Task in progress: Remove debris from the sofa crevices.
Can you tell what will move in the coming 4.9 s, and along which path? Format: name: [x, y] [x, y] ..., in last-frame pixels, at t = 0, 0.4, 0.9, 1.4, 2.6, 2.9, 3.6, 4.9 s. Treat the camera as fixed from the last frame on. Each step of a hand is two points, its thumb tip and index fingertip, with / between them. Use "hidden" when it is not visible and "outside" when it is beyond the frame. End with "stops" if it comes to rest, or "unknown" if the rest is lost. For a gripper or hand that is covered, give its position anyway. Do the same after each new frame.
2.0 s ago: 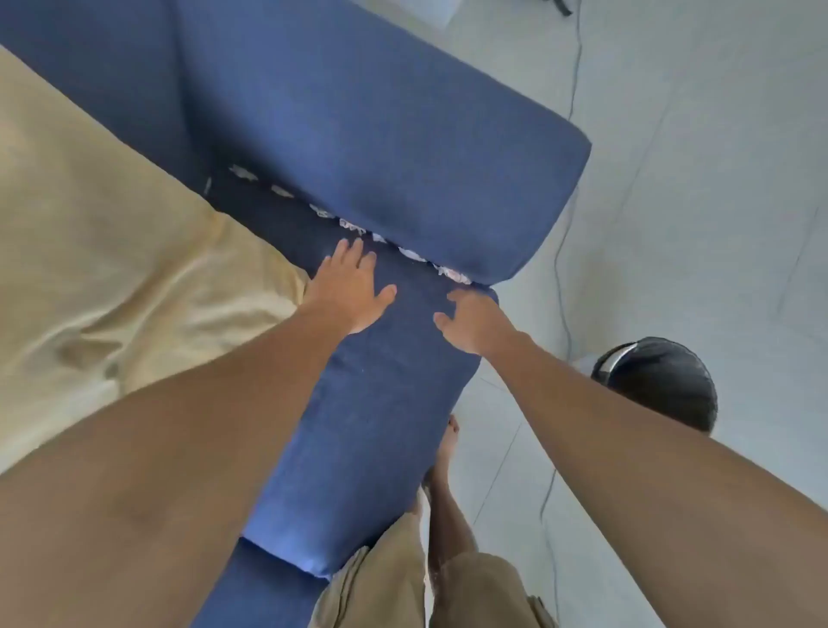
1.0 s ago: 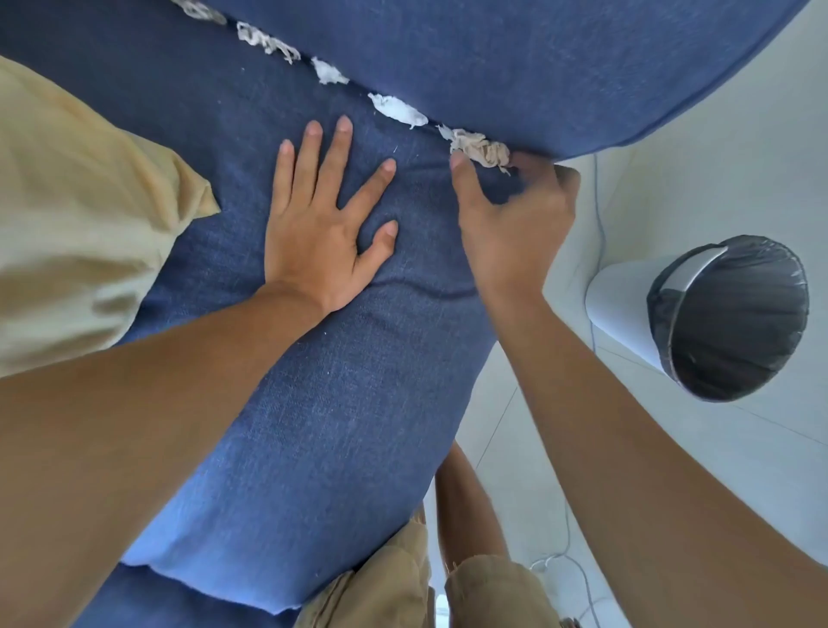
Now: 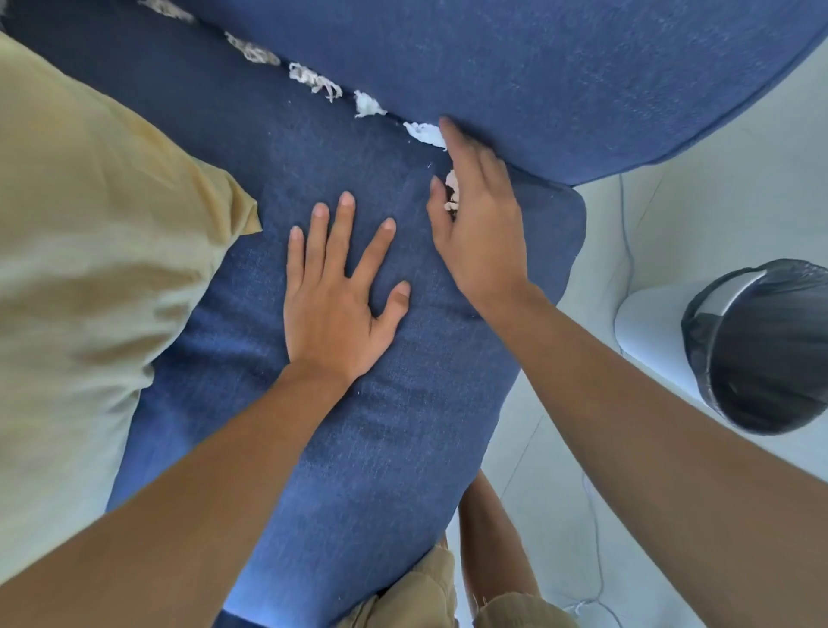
white tissue wad: [424, 133] [411, 129] [424, 162] [391, 151] hidden hidden hidden hidden
small white tissue wad: [369, 105] [369, 105] [369, 105] [369, 105] [374, 140] [356, 127] hidden hidden
frayed off-white scrap: [314, 80] [314, 80] [314, 80] [314, 80] [314, 80] [314, 80] [319, 100] hidden
left hand: [397, 279]/[381, 220] [395, 279]/[380, 220] [388, 268]/[367, 196] [361, 208]/[338, 150] [345, 217]/[332, 153] [333, 217]/[288, 143] [335, 216]/[285, 151] [286, 76]/[203, 24]
right hand: [444, 182]/[457, 127] [418, 165]/[425, 132] [421, 163]/[431, 133] [399, 154]/[387, 95] [385, 145]/[371, 120] [368, 130]/[343, 90] [323, 126]/[315, 86] [336, 163]/[339, 105]

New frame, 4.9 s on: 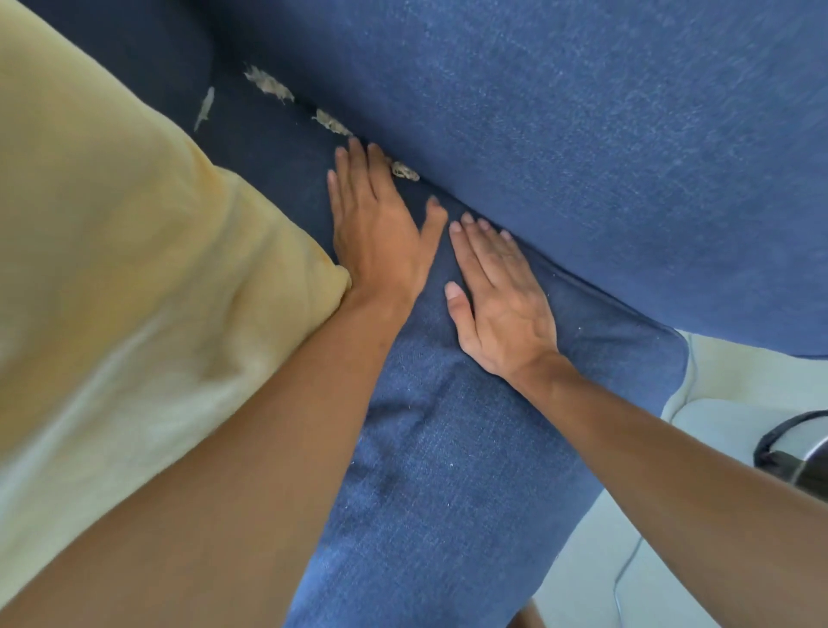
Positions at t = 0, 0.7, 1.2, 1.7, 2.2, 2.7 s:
beige crumpled scrap: [405, 171] [395, 164] [388, 160] [330, 129] [342, 132] [326, 121]
left hand: [428, 196]/[366, 146] [404, 163]/[378, 161] [383, 163]/[371, 139] [355, 141]/[294, 97] [344, 141]/[313, 124] [323, 140]/[313, 115]
right hand: [457, 275]/[468, 224] [456, 273]/[463, 225] [476, 256]/[473, 220] [413, 229]/[409, 193] stops

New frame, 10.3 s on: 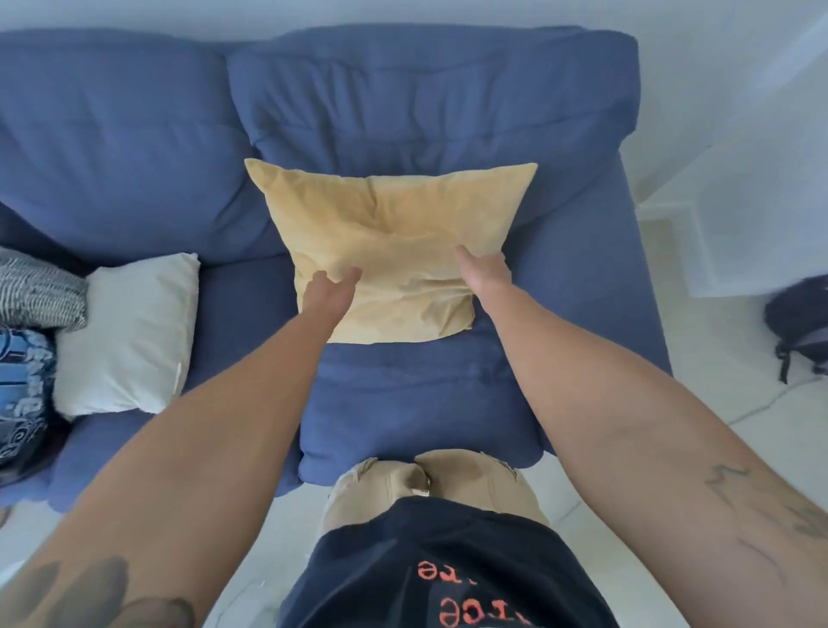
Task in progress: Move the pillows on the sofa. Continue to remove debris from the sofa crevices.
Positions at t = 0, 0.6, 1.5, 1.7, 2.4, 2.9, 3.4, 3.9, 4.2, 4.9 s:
yellow pillow: [388, 249] [390, 257] [345, 261] [284, 279] [183, 335] [257, 308] stops
white tissue scrap: hidden hidden hidden hidden [329, 249] [329, 249] [329, 249] [329, 249] [332, 251] [336, 270]
left hand: [358, 265]/[324, 273] [343, 242]/[292, 261] [261, 299]/[274, 320] [197, 345]/[220, 362] [220, 372]/[214, 386] [321, 303]/[307, 308] [336, 265]/[314, 257] [345, 254]/[322, 247] [340, 248]/[334, 249] [334, 274]/[327, 258]
right hand: [460, 243]/[489, 258] [432, 242]/[483, 244] [372, 247]/[418, 242] [295, 262]/[347, 244] [267, 335]/[284, 319] [353, 294]/[365, 286] [344, 300]/[353, 270] [351, 306]/[361, 280] [350, 305]/[360, 278] [370, 314]/[379, 270]

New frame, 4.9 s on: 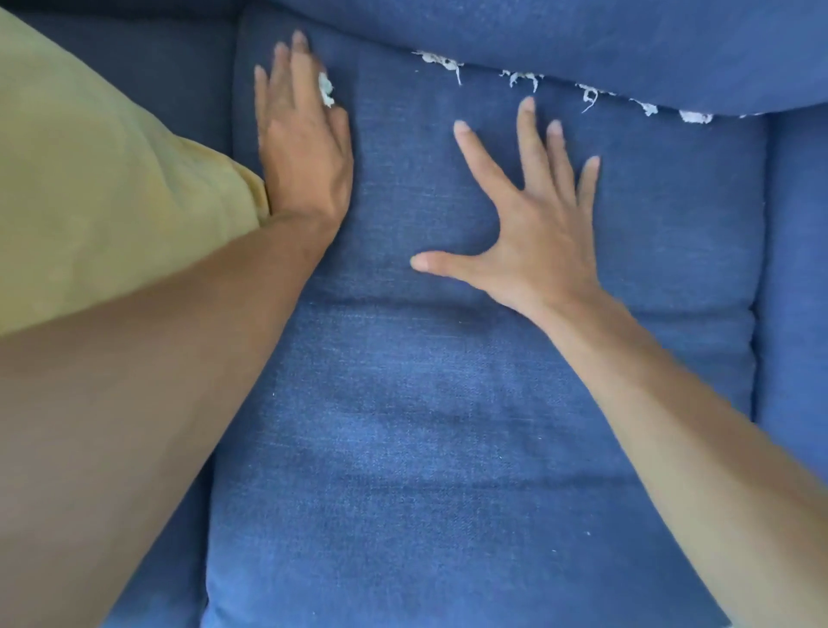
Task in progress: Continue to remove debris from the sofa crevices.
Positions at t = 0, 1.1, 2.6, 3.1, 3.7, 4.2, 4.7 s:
white tissue scrap: [325, 89] [404, 66] [418, 169] [416, 166] [546, 175] [533, 176] [532, 174]
frayed white scrap: [441, 62] [450, 86] hidden hidden hidden hidden hidden
frayed white scrap: [521, 79] [521, 79] [540, 97] [635, 177] [585, 185] hidden hidden
stringy white scrap: [595, 95] [595, 95] [595, 95] [595, 95] [595, 95] [594, 111] [618, 117]
left hand: [316, 109]/[299, 53] [466, 81]/[427, 80] [433, 203]/[426, 138] [428, 192]/[418, 123] [553, 199]/[550, 142] [537, 203]/[526, 160] [530, 202]/[529, 152]
right hand: [415, 261]/[467, 120] [441, 317]/[471, 142] [530, 77]/[535, 108] [637, 192]/[643, 169] [594, 205]/[609, 175] [586, 103]/[631, 106] [623, 108]/[615, 111]

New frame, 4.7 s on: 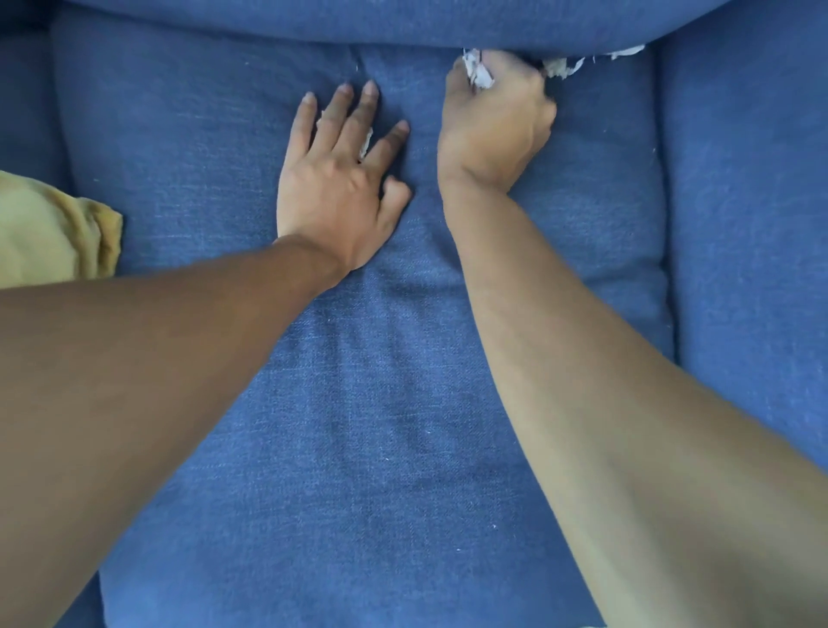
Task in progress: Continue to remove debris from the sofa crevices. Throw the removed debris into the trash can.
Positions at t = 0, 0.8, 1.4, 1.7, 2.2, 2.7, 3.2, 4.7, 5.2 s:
white tissue scrap: [366, 142] [454, 126] [450, 140] [443, 138] [434, 135] [434, 140] [435, 134] hidden hidden
stringy white scrap: [477, 70] [595, 143] hidden hidden hidden hidden hidden hidden hidden
white tissue strip: [560, 67] [572, 81] [555, 76] [527, 166] [592, 110] [578, 76] [534, 106] hidden hidden
left hand: [395, 172]/[394, 120] [484, 141]/[484, 82] [480, 168]/[474, 114] [474, 165]/[473, 106] [462, 161]/[464, 100] [461, 162]/[465, 105] [464, 153]/[467, 99] unknown
right hand: [467, 59]/[466, 64] [590, 122]/[589, 89] [539, 69]/[538, 76] [558, 144]/[542, 112] [607, 120]/[609, 96] [542, 59]/[606, 44] [547, 119]/[541, 80] unknown

